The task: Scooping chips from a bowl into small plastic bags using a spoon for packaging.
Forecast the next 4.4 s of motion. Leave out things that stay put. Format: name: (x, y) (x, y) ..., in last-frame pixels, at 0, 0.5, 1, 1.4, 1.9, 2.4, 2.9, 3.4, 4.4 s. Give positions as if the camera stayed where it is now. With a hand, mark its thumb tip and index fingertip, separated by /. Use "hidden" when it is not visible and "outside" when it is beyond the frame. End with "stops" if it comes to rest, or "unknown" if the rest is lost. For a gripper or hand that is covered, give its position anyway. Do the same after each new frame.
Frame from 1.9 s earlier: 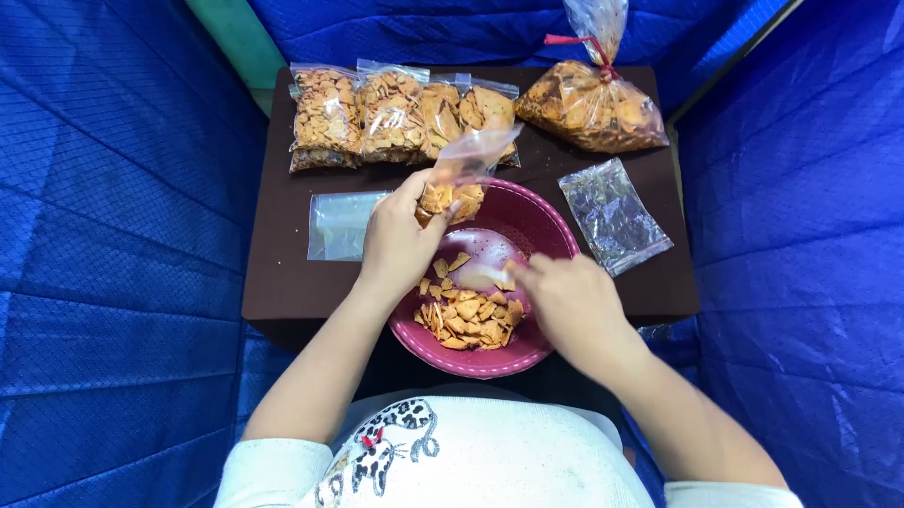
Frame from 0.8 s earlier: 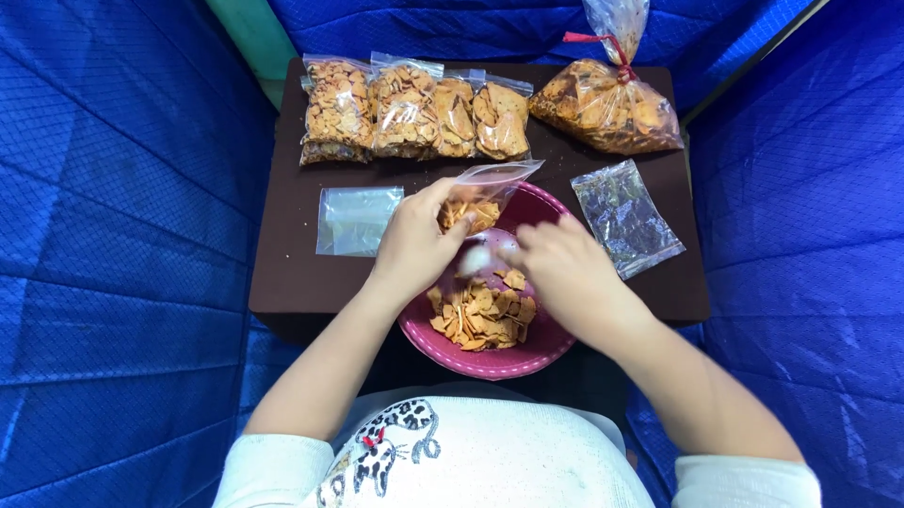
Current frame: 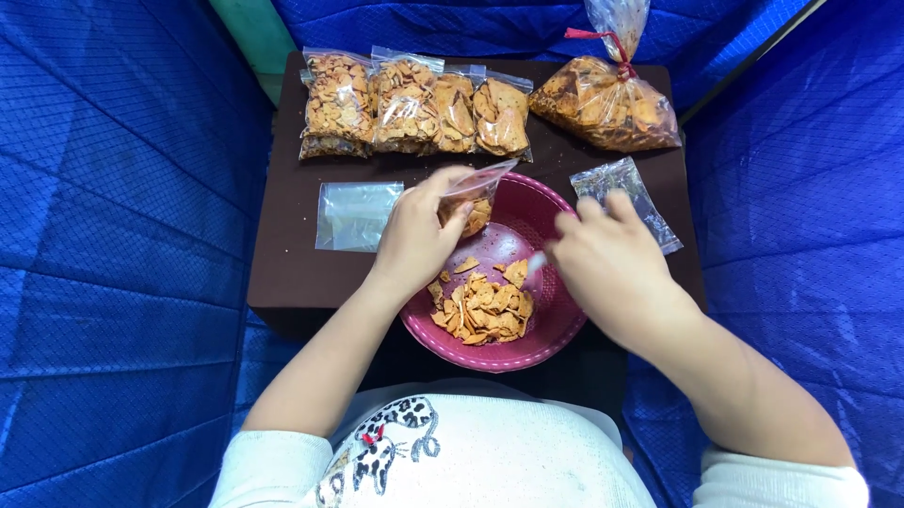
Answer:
small clear zip bag of chips: (472, 202) (463, 207) (466, 206) (464, 206) (469, 203) (478, 208) (480, 214) stops
white plastic spoon: (538, 262) (543, 290) (504, 234) (471, 266) (500, 236) (491, 293) (487, 293) (480, 294) (496, 164)
left hand: (471, 210)/(476, 175) (448, 202)/(448, 175) (448, 208)/(455, 194) (439, 204)/(450, 186) (449, 194)/(449, 192) (456, 200)/(451, 197) (455, 210)/(460, 204) stops
right hand: (567, 255)/(565, 255) (568, 267)/(569, 274) (544, 241)/(529, 231) (509, 264)/(493, 262) (540, 241)/(521, 234) (520, 285)/(513, 290) (506, 299)/(500, 291) (507, 296)/(499, 289) (518, 164)/(515, 156)

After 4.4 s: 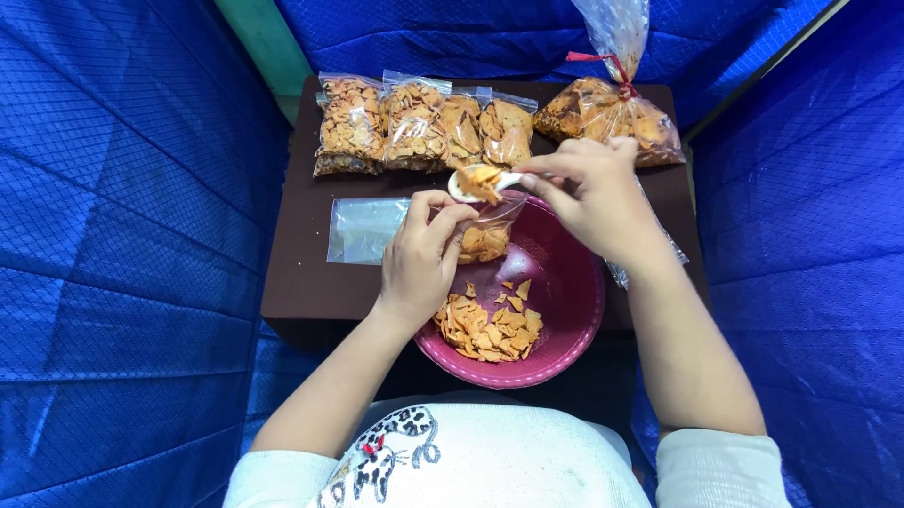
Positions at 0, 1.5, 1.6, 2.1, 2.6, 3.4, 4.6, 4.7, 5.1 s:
white plastic spoon: (500, 181) (505, 212) (511, 213) (516, 184) (549, 262) (528, 291) (500, 322) (500, 323) (500, 335)
right hand: (521, 180)/(518, 172) (528, 209)/(525, 203) (539, 206)/(535, 202) (559, 191)/(545, 186) (584, 267)/(576, 261) (564, 292)/(557, 291) (525, 325)/(511, 321) (532, 326)/(520, 321) (531, 337)/(516, 331)

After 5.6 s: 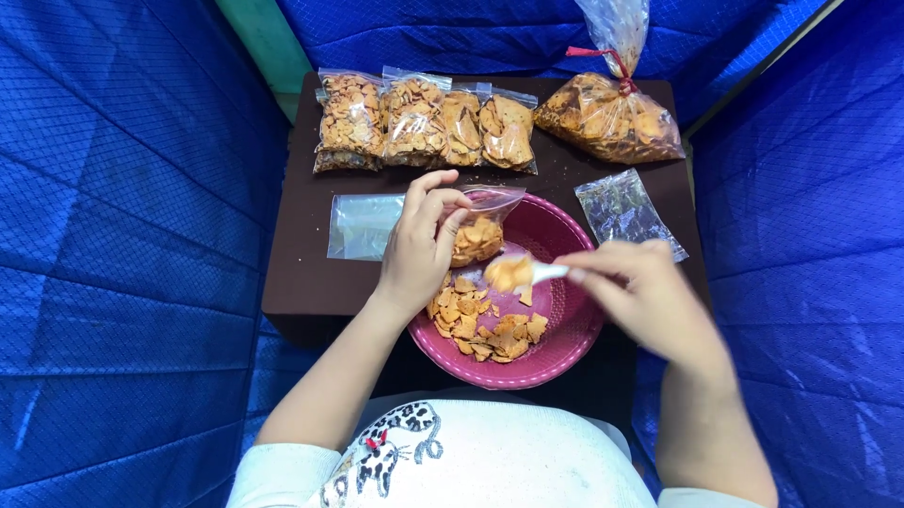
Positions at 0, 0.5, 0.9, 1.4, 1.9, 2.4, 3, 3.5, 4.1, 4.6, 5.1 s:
small clear zip bag of chips: (479, 229) (479, 230) (480, 231) (479, 232) (478, 236) (478, 240) (478, 239) (479, 237) (479, 246) (477, 242) (499, 245)
white plastic spoon: (538, 271) (524, 176) (517, 184) (515, 197) (492, 213) (504, 221) (493, 217) (499, 214) (504, 229) (542, 171) (516, 170)
left hand: (462, 210)/(465, 206) (467, 214)/(468, 211) (469, 212)/(468, 211) (468, 214)/(467, 212) (467, 214)/(468, 214) (466, 215)/(466, 215) (468, 214)/(466, 213) (464, 228)/(446, 161) (485, 238)/(463, 159) (474, 230)/(456, 159) (495, 242)/(475, 178)
right hand: (570, 278)/(553, 272) (557, 180)/(545, 170) (548, 183)/(537, 175) (546, 195)/(537, 189) (518, 213)/(512, 209) (544, 205)/(536, 212) (522, 215)/(521, 213) (527, 212)/(525, 212) (535, 223)/(530, 224) (583, 204)/(569, 180) (520, 224)/(519, 233)

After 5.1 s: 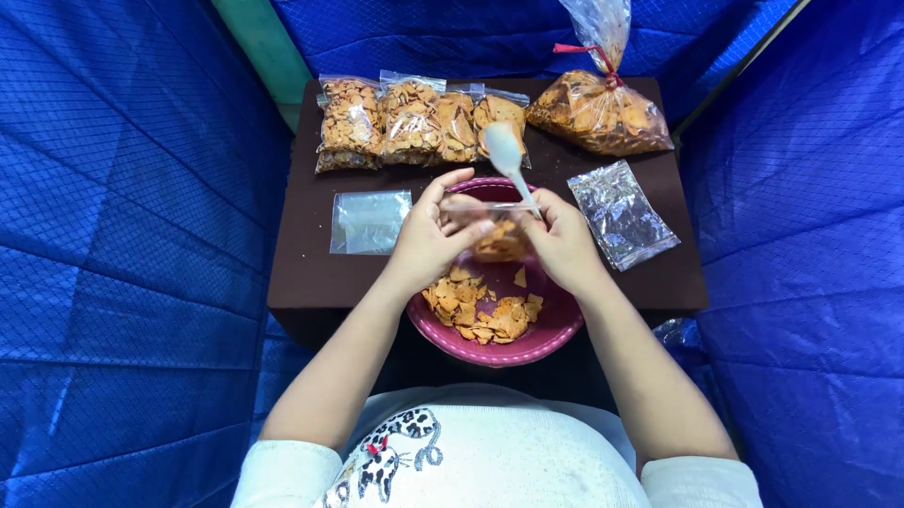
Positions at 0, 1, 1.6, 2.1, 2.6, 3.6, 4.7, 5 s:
small clear zip bag of chips: (496, 233) (491, 223) (491, 223) (493, 226) (485, 242) (466, 223) (465, 214) (464, 213)
white plastic spoon: (510, 161) (520, 160) (516, 169) (525, 153) (538, 157) (490, 169) (567, 261) (528, 315)
left hand: (492, 229)/(471, 169) (498, 263)/(489, 192) (501, 266)/(498, 213) (500, 265)/(499, 230) (475, 218)/(490, 212) (450, 211)/(448, 191) (444, 188)/(437, 174) (445, 188)/(439, 168)
right hand: (516, 212)/(515, 221) (506, 211)/(505, 204) (494, 226)/(507, 229) (531, 202)/(523, 218) (522, 205)/(519, 207) (526, 196)/(512, 184) (600, 253)/(592, 259) (566, 301)/(563, 307)

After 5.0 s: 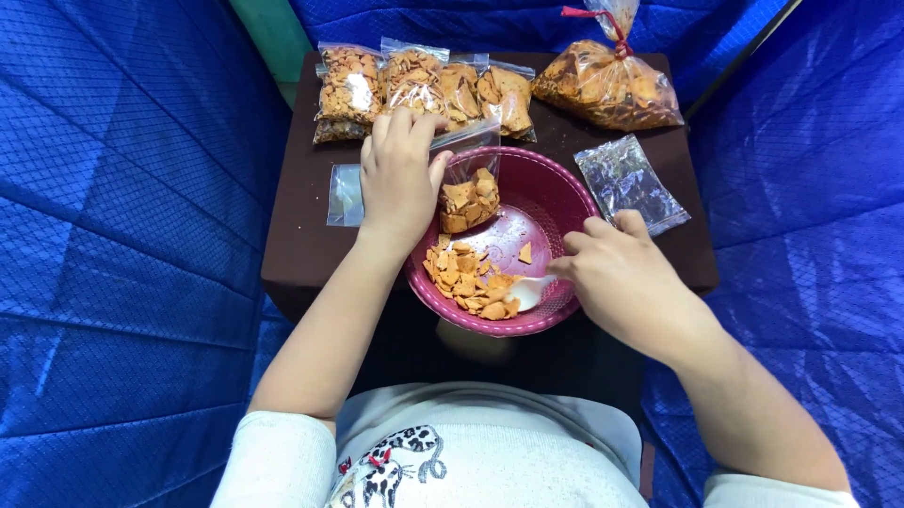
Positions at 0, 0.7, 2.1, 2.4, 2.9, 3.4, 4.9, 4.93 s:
small clear zip bag of chips: (468, 182) (470, 186) (484, 177) (483, 180) (480, 179) (480, 175) (490, 182) (490, 182)
white plastic spoon: (533, 288) (495, 255) (506, 250) (488, 262) (488, 247) (484, 251) (569, 134) (566, 126)
left hand: (448, 156)/(442, 134) (451, 156)/(449, 158) (468, 157)/(472, 155) (465, 161)/(467, 161) (453, 169)/(461, 162) (463, 164)/(463, 155) (477, 171)/(486, 168) (478, 170)/(485, 166)
right hand: (572, 273)/(568, 279) (525, 253)/(515, 255) (538, 243)/(539, 246) (510, 265)/(504, 260) (510, 249)/(502, 242) (510, 253)/(502, 245) (599, 133)/(596, 125) (594, 127)/(590, 118)

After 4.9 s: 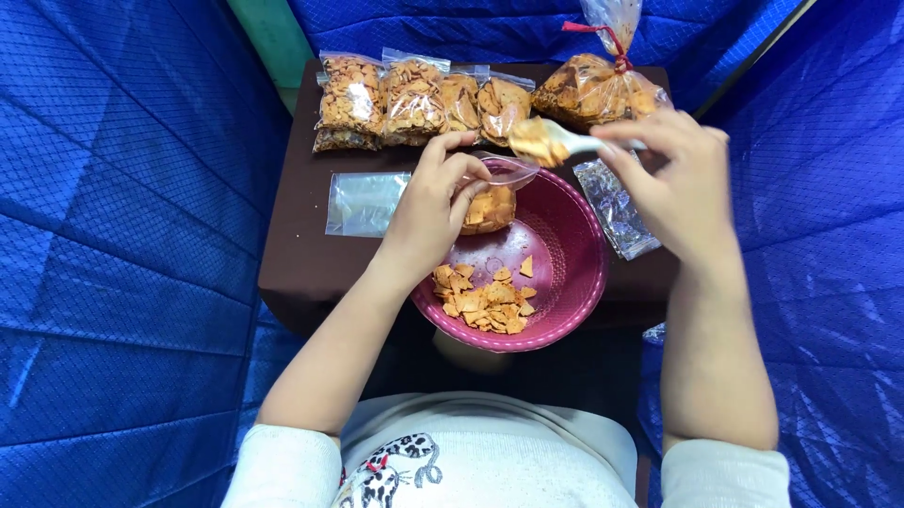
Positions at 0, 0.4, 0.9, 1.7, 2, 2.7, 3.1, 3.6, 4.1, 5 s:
white plastic spoon: (568, 143) (522, 138) (530, 144) (511, 171) (512, 172) (503, 184) (539, 155) (535, 242) (557, 270) (478, 288)
left hand: (478, 185)/(485, 181) (487, 175)/(485, 171) (488, 173)/(483, 169) (488, 174)/(477, 171) (487, 175)/(476, 173) (490, 179)/(479, 177) (484, 184)/(476, 172) (475, 182)/(470, 174) (466, 189)/(466, 185) (457, 182)/(457, 184)
right hand: (596, 145)/(592, 135) (545, 145)/(542, 132) (555, 151)/(553, 138) (527, 176)/(524, 167) (537, 173)/(531, 165) (528, 181)/(520, 183) (589, 168)/(572, 158) (574, 232)/(562, 238) (583, 253)/(585, 265) (507, 296)/(494, 291)

